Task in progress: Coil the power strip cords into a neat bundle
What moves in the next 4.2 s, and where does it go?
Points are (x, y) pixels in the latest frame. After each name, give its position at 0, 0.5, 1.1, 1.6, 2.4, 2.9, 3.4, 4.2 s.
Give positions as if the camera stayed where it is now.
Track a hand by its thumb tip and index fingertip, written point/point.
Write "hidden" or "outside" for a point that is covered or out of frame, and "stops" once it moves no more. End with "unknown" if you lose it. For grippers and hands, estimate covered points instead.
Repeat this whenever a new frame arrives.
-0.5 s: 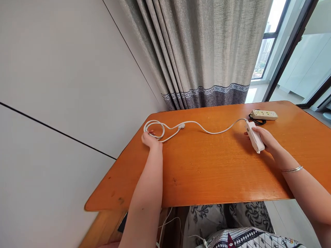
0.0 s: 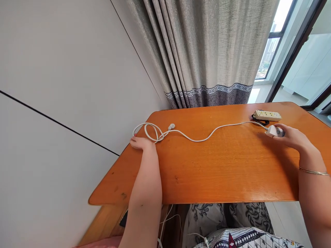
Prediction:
white power strip with white cord: (274, 132) (284, 135) (295, 133) stops
cream power strip with black cord: (267, 116) (267, 116) (267, 116) (267, 116) (262, 116) (238, 100) (206, 184) (256, 190)
left hand: (132, 138)/(137, 135) (132, 131)/(127, 133) (143, 136)/(126, 135) (158, 130)/(151, 123) (178, 127)/(178, 122) (197, 129)/(198, 125) (220, 145)/(220, 128) (177, 120)/(168, 110)
right hand: (272, 137)/(273, 127) (282, 139)/(281, 130) (286, 135)/(285, 127) (269, 122)/(270, 114) (258, 120)/(266, 116) (229, 107)/(235, 99) (212, 210)/(200, 172) (260, 202)/(244, 183)

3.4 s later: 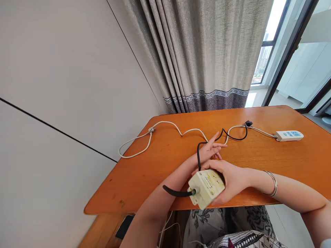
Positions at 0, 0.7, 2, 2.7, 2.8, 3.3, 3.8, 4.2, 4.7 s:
white power strip with white cord: (289, 136) (289, 136) (289, 136) (289, 135) (290, 136) (277, 136) (243, 145) (242, 144) (231, 148)
cream power strip with black cord: (207, 187) (256, 192) (310, 150) (307, 149) (307, 149) (302, 153) (262, 153) (259, 152) (235, 165)
left hand: (220, 148)/(219, 132) (177, 124)/(168, 114) (172, 130)/(175, 129) (193, 138)/(194, 128) (195, 140)/(197, 127) (195, 124)/(196, 122) (205, 131)/(214, 129) (235, 142)/(237, 124) (221, 139)/(215, 146)
right hand: (213, 214)/(201, 176) (261, 205)/(244, 186) (262, 147)/(258, 134) (217, 142)/(215, 143) (215, 136)/(213, 139) (221, 87)/(220, 101) outside/(230, 33) outside/(240, 0) (293, 20)/(293, 25)

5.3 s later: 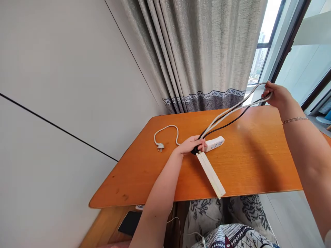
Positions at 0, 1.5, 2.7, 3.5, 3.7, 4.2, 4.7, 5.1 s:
white power strip with white cord: (214, 143) (205, 125) (213, 127) (220, 133) (217, 134) (215, 135) (213, 133) (216, 134)
cream power strip with black cord: (211, 174) (214, 129) (218, 130) (223, 136) (222, 136) (222, 138) stops
left hand: (205, 138)/(201, 145) (196, 109)/(197, 117) (197, 114)/(212, 125) (215, 133)/(213, 134) (211, 131)/(211, 131) (209, 130)/(209, 130) (208, 125)/(204, 125) (215, 128)/(215, 125)
right hand: (261, 82)/(267, 86) (220, 130)/(216, 132) (217, 113)/(218, 124) (221, 112)/(218, 110) (216, 123)/(211, 110) (217, 124)/(215, 123) (216, 122)/(217, 127) (217, 119)/(218, 125)

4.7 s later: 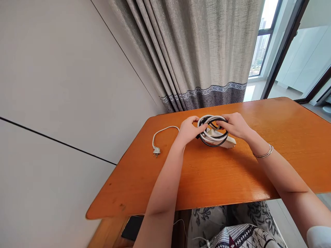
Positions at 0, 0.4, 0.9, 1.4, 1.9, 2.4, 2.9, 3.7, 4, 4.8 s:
white power strip with white cord: (213, 135) (216, 136) (218, 137) (212, 147) (208, 147) (218, 145) (210, 152) (215, 151) (217, 150) (236, 133)
cream power strip with black cord: (226, 141) (224, 143) (225, 146) (222, 149) (221, 153) (229, 149) (225, 162) (228, 159) (230, 157) (250, 140)
left hand: (207, 126)/(203, 125) (215, 128)/(215, 125) (220, 130)/(216, 133) (223, 133)/(215, 131) (214, 125)/(213, 116) (221, 140)/(220, 117) (204, 129)/(220, 128) (224, 133)/(223, 124) (211, 118)/(220, 120) (196, 139)/(198, 136)
right hand: (216, 122)/(218, 127) (217, 119)/(218, 125) (214, 121)/(211, 112) (216, 115)/(209, 116) (218, 111)/(216, 119) (226, 104)/(221, 117) (230, 107)/(224, 121) (242, 92)/(234, 108) (245, 92)/(236, 107) (295, 82)/(280, 88)

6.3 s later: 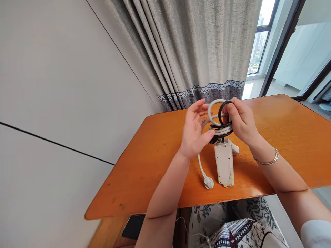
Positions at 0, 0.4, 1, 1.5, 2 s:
white power strip with white cord: (234, 148) (223, 154) (223, 146) (226, 135) (220, 137)
cream power strip with black cord: (224, 164) (236, 166) (238, 154) (239, 145) (231, 143)
left hand: (215, 130)/(205, 99) (233, 147)/(221, 104) (221, 140)/(235, 130) (239, 145)/(217, 123) (231, 138)/(218, 128)
right hand: (225, 101)/(226, 112) (241, 86)/(237, 100) (255, 91)/(248, 98) (264, 94)/(254, 95) (242, 99)/(240, 103)

